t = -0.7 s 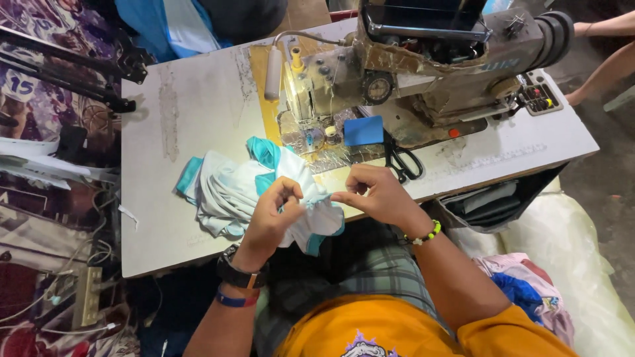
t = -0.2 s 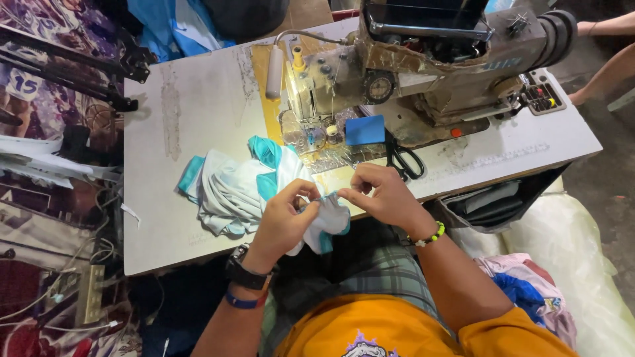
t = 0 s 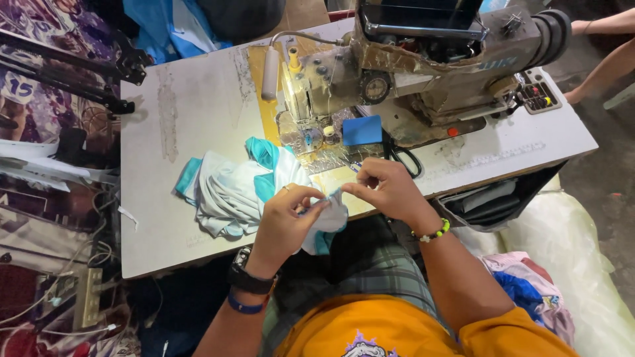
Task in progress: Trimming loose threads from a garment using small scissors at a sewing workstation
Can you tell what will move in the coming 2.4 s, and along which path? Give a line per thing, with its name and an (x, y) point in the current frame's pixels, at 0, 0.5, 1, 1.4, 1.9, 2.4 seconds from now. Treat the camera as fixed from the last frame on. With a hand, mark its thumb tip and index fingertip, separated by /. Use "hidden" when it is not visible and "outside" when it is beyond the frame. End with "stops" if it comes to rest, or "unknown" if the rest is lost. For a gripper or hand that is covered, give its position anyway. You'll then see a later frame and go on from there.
left hand: (326, 202)/(324, 196) (332, 205)/(322, 205) (321, 205)/(323, 195) (287, 219)/(278, 218) (285, 210)/(281, 209) (296, 207)/(289, 210)
right hand: (343, 187)/(362, 191) (337, 195)/(358, 197) (342, 189)/(362, 193) (351, 166)/(380, 172) (354, 161)/(383, 174) (352, 163)/(380, 177)

